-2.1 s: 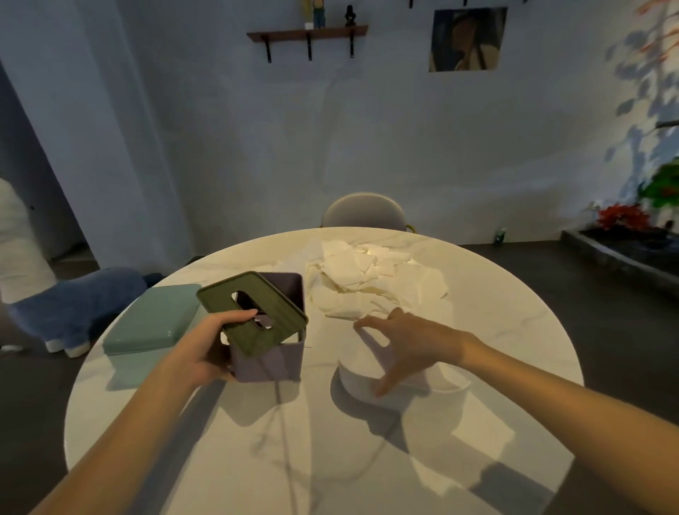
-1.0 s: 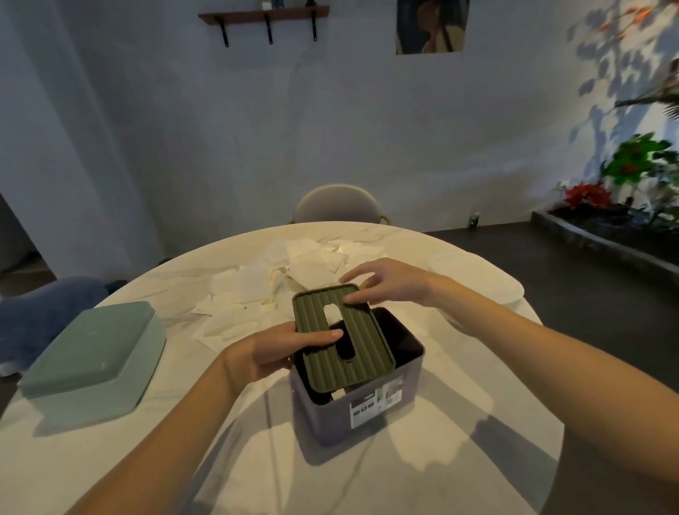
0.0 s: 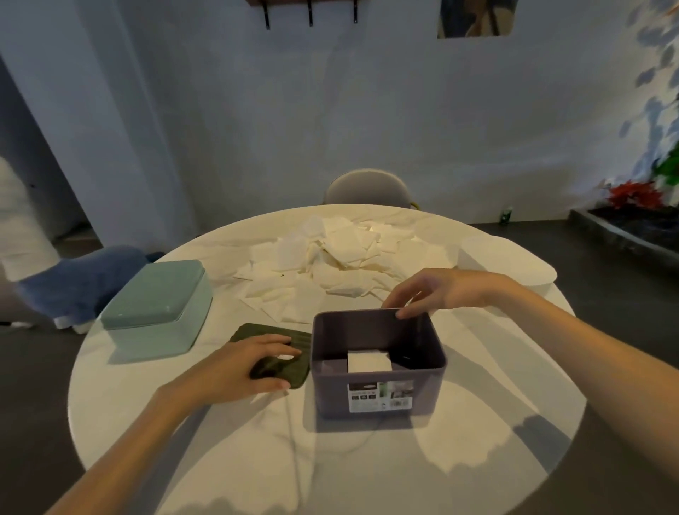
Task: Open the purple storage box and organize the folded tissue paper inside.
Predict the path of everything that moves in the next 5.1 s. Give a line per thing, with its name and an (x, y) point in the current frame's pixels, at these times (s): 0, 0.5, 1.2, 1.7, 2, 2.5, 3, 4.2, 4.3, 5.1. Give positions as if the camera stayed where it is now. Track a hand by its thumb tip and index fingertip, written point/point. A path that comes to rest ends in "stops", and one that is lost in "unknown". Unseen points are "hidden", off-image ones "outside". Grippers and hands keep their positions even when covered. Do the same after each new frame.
dark green slotted lid: (273, 355) (242, 361) stops
stack of folded white tissues: hidden hidden (390, 243) (361, 266) (359, 270) (344, 259) (343, 264) (345, 273) (345, 272) (337, 274)
left hand: (291, 385)/(301, 353) (312, 291)/(324, 308) (333, 240)/(349, 260) (336, 239)/(378, 255) (332, 237)/(374, 255) (331, 246)/(357, 247) (326, 244)/(356, 249) (352, 251)/(367, 257) (356, 255)/(366, 257) (344, 248)/(357, 258)
right hand: (395, 309)/(381, 307) (399, 274)/(400, 264) (391, 240)/(396, 237) (354, 268)/(344, 237) (354, 259)/(346, 231) (341, 274)/(338, 251) (346, 247)/(345, 244) (407, 272)/(415, 245) (406, 280)/(412, 249) (414, 268)/(397, 246)

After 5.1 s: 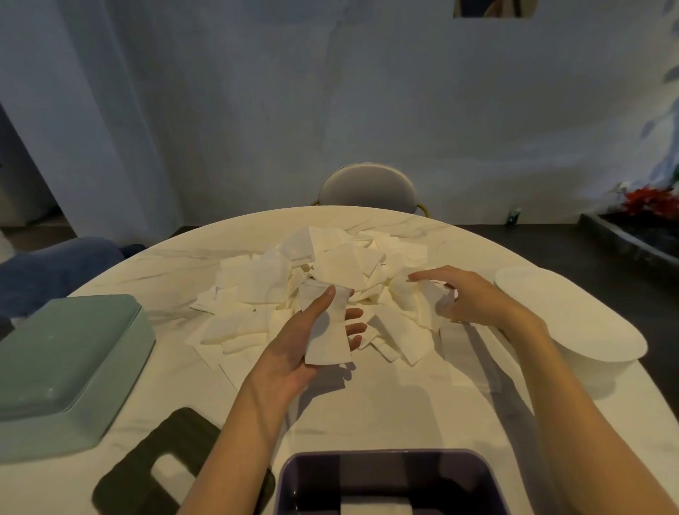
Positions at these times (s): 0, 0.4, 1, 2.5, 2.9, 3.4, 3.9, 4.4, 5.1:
stack of folded white tissues: (327, 326) (326, 327) (315, 324) (304, 302) (294, 290) (292, 287) (320, 327) (330, 325) (353, 338)
bunch of white tissues: (420, 297) (409, 301) (373, 282) (364, 300) (410, 290) (388, 308) (402, 319) (389, 329) hidden
left hand: (338, 291)/(356, 299) (335, 290)/(354, 299) (307, 286)/(333, 294) (331, 299)/(325, 287) (316, 295)/(311, 281) (329, 285)/(313, 270) (310, 276)/(342, 282) (324, 295)/(347, 288) (325, 290)/(360, 289)
right hand: (432, 309)/(410, 277) (419, 308)/(403, 287) (380, 260)/(373, 252) (357, 270)/(371, 266) (370, 256)/(368, 269) (352, 263)/(352, 262) (348, 279)/(343, 281) (348, 289)/(360, 296) (334, 278)/(349, 284)

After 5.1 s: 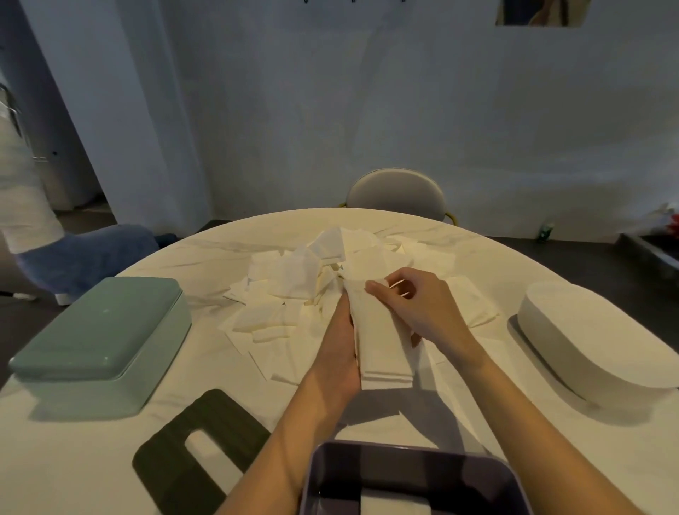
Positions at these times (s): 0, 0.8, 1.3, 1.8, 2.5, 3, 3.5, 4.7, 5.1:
stack of folded white tissues: (380, 338) (373, 348) (382, 341) (385, 343) (388, 366) (395, 368) (392, 380) (384, 366) (364, 352)
left hand: (355, 288)/(390, 291) (346, 281)/(381, 291) (358, 286)/(407, 299) (371, 285)/(413, 306) (372, 302)/(421, 336) (389, 378)/(380, 360) (364, 338)/(366, 346) (410, 334)/(420, 355) (364, 317)/(393, 333)
right hand: (366, 277)/(379, 285) (373, 324)/(376, 306) (379, 309)/(379, 285) (389, 301)/(396, 287) (400, 326)/(396, 326) (411, 378)/(412, 332) (392, 403)/(408, 337) (399, 321)/(394, 293) (452, 317)/(435, 303)

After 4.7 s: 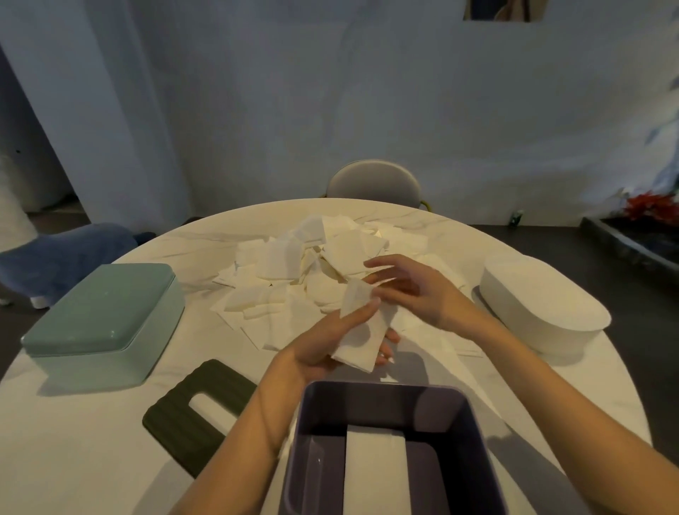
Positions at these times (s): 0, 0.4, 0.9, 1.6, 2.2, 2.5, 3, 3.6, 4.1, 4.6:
stack of folded white tissues: (363, 327) (346, 319) (334, 315) (318, 309) (354, 335) (354, 332) (356, 322) (340, 321) (322, 314) (332, 327)
folded white tissue: hidden (423, 281) (398, 281) (381, 300) (348, 290) (350, 288) (368, 246) hidden hidden hidden
folded white tissue: hidden hidden hidden hidden hidden hidden hidden (376, 299) (368, 293) (364, 272)
left hand: (383, 296)/(393, 318) (344, 288)/(370, 301) (327, 286)/(350, 293) (313, 279)/(332, 292) (330, 268)/(395, 300) (324, 275)/(395, 303) (388, 337)/(387, 317) (348, 284)/(361, 298) (320, 281)/(332, 287) (320, 285)/(333, 286)
right hand: (374, 288)/(369, 265) (423, 289)/(408, 278) (405, 256)/(411, 262) (386, 292)/(384, 275) (352, 290)/(348, 274) (351, 283)/(348, 282) (381, 219)/(379, 219) (383, 309)/(380, 284) (381, 287)/(376, 279) (370, 249)/(364, 241)

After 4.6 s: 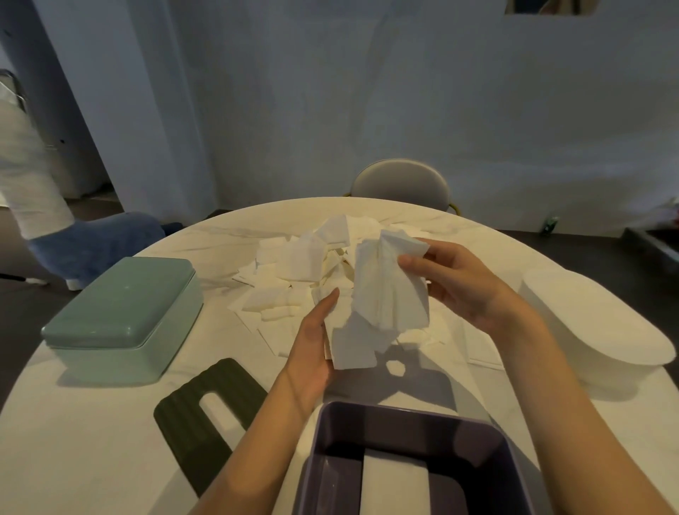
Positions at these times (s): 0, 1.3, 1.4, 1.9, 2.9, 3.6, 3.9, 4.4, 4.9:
stack of folded white tissues: (351, 338) (363, 355) (364, 357) (363, 344) (367, 336) (372, 345) (371, 344) (399, 339) (394, 350)
folded white tissue: (390, 282) (376, 310) (379, 304) (376, 317) (369, 311) hidden hidden hidden hidden
right hand: (399, 258)/(392, 248) (376, 284)/(380, 280) (380, 279)/(381, 274) (370, 289)/(367, 275) (382, 274)/(381, 271) (365, 313)/(365, 292) (371, 323)/(371, 296) (412, 353)/(416, 323) (395, 373)/(414, 300)

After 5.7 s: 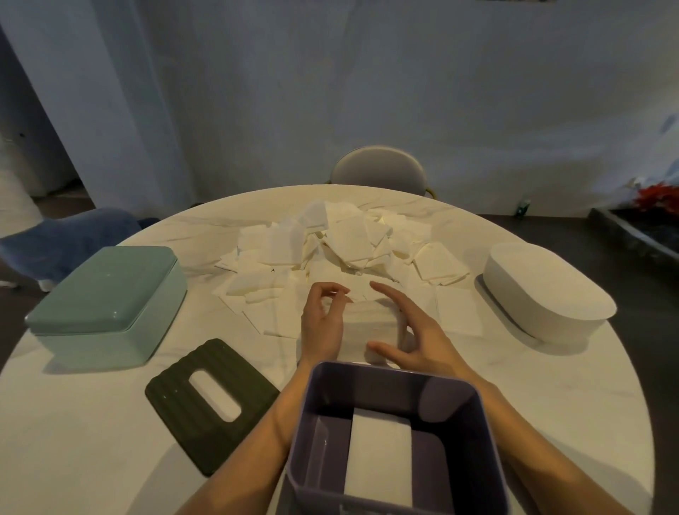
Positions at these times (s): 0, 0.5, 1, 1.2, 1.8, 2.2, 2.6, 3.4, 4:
purple storage box: (395, 443) (395, 443) (395, 443) (395, 443) (395, 443) (403, 430) (408, 432) (404, 438) (404, 438)
stack of folded white tissues: (370, 327) (384, 320) (373, 319) (379, 305) (389, 349) (389, 408) (386, 417) (349, 431) (349, 431)
left hand: (340, 294)/(342, 290) (380, 332)/(368, 303) (368, 323)/(363, 301) (380, 305)/(371, 275) (404, 353)/(367, 290) (336, 398)/(319, 355) (334, 398)/(324, 360) (331, 328)/(323, 321) (343, 288)/(352, 281)
right hand: (367, 343)/(374, 286) (388, 334)/(398, 303) (390, 327)/(392, 290) (402, 288)/(394, 267) (397, 366)/(384, 339) (391, 435)/(389, 436) (380, 453)/(417, 459) (397, 320)/(414, 337) (386, 306)/(374, 286)

